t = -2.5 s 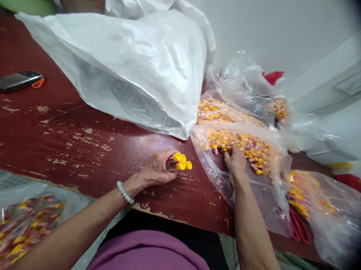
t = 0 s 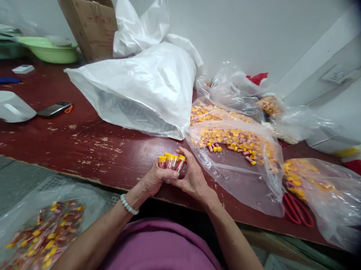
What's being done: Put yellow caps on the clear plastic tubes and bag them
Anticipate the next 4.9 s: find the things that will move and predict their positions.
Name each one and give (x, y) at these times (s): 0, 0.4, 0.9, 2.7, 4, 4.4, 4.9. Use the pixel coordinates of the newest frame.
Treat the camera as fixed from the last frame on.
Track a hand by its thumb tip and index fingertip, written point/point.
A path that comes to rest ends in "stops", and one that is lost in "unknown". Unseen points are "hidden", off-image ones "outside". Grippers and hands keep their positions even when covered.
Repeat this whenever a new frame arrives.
bunch of clear tubes with yellow caps: (171, 163) (168, 172) (156, 183) hidden hidden hidden hidden
bunch of clear plastic tubes: hidden hidden hidden hidden (155, 144) (151, 154) (151, 154)
left hand: (178, 174)/(180, 163) (175, 186)/(179, 175) (164, 198)/(168, 183) unknown
right hand: (170, 177)/(180, 149) (169, 189)/(174, 163) (155, 201)/(155, 176) (157, 167)/(153, 162) (162, 149)/(159, 142) (173, 149)/(172, 141) (184, 154)/(184, 145)

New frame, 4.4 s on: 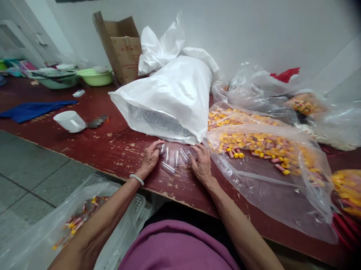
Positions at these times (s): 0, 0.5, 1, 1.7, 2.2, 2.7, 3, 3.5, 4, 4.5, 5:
bunch of clear plastic tubes: (171, 158) (171, 158) (171, 158) (169, 159) (175, 155) (167, 147) (166, 146) (161, 149) (166, 154) (174, 157) (183, 164)
left hand: (158, 149)/(163, 142) (161, 148)/(164, 142) (166, 147)/(164, 145) (171, 154)/(165, 155) (177, 150)/(175, 151) (171, 152)/(173, 140) (172, 152)/(172, 139) (170, 155)/(168, 145) (175, 162)/(173, 150) (182, 165)/(179, 154) (187, 170)/(188, 161)
right hand: (192, 154)/(191, 147) (203, 160)/(202, 150) (201, 162)/(204, 152) (190, 166)/(193, 159) (179, 157)/(181, 150) (171, 150)/(175, 138) (163, 150)/(173, 138) (175, 165)/(174, 160) (181, 165)/(183, 154) (183, 163)/(183, 157) (242, 154)/(239, 150)

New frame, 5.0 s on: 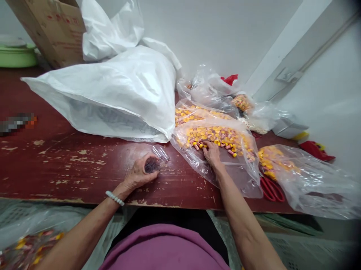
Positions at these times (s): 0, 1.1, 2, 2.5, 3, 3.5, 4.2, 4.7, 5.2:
right hand: (205, 146)/(203, 143) (164, 164)/(166, 166) (194, 145)/(192, 144) (166, 160)/(157, 155) (200, 143)/(199, 143) (206, 145)/(206, 147) (210, 150)/(210, 150) outside (343, 195)/(340, 192)

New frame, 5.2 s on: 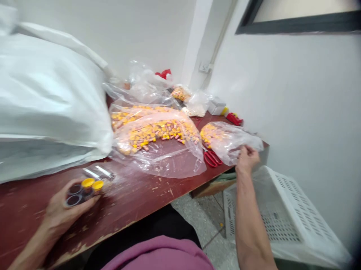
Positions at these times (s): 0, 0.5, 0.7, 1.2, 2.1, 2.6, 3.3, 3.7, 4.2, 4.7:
right hand: (242, 146)/(242, 144) (143, 144)/(140, 142) (141, 145)/(140, 145) (70, 189)/(70, 188) (142, 142)/(142, 141) (83, 191)/(71, 191) (103, 195)/(81, 197) (145, 154)/(137, 156) (102, 175)/(101, 164) (87, 197)/(73, 192)

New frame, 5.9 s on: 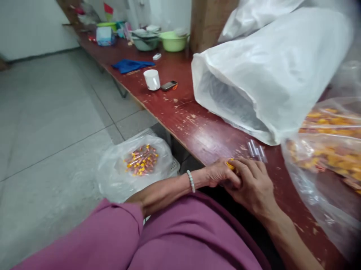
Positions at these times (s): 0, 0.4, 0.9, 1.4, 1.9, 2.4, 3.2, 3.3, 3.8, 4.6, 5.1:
bunch of clear plastic tubes: (231, 166) (192, 165) hidden hidden hidden hidden hidden hidden hidden hidden hidden
bunch of clear plastic tubes: (257, 151) (257, 151) (257, 151) (253, 150) (242, 148) (232, 145) (232, 143) (235, 144) (240, 146) (229, 145) (227, 142)
left hand: (240, 186)/(241, 174) (196, 178)/(196, 170) (147, 150)/(142, 153) unknown
right hand: (228, 176)/(227, 161) (199, 182)/(202, 157) (214, 174)/(214, 163) (251, 155)/(251, 146) (265, 154)/(264, 142) (238, 146)/(247, 139) (247, 148)/(259, 139) (244, 149)/(255, 139) (237, 151)/(256, 140) (238, 114)/(242, 113) (250, 135)/(253, 127)

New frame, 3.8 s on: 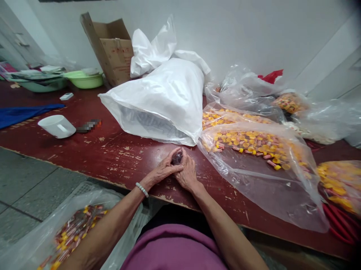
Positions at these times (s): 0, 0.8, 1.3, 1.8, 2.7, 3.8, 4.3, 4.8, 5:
bunch of clear plastic tubes: (177, 157) (167, 157) (166, 156) (173, 155) (179, 157) (183, 159) (182, 162) (180, 159) (179, 160)
left hand: (182, 166)/(183, 149) (171, 164)/(172, 149) (171, 162)/(172, 153) (180, 162)/(175, 150) (187, 165)/(182, 152) (189, 167)/(184, 154) stops
right hand: (173, 165)/(182, 150) (165, 132)/(169, 131) (176, 147)/(177, 140) (180, 162)/(180, 161) (219, 147)/(218, 142) (220, 149)/(216, 147) (221, 143)/(221, 140) (184, 159)/(181, 158) (183, 163)/(181, 159)

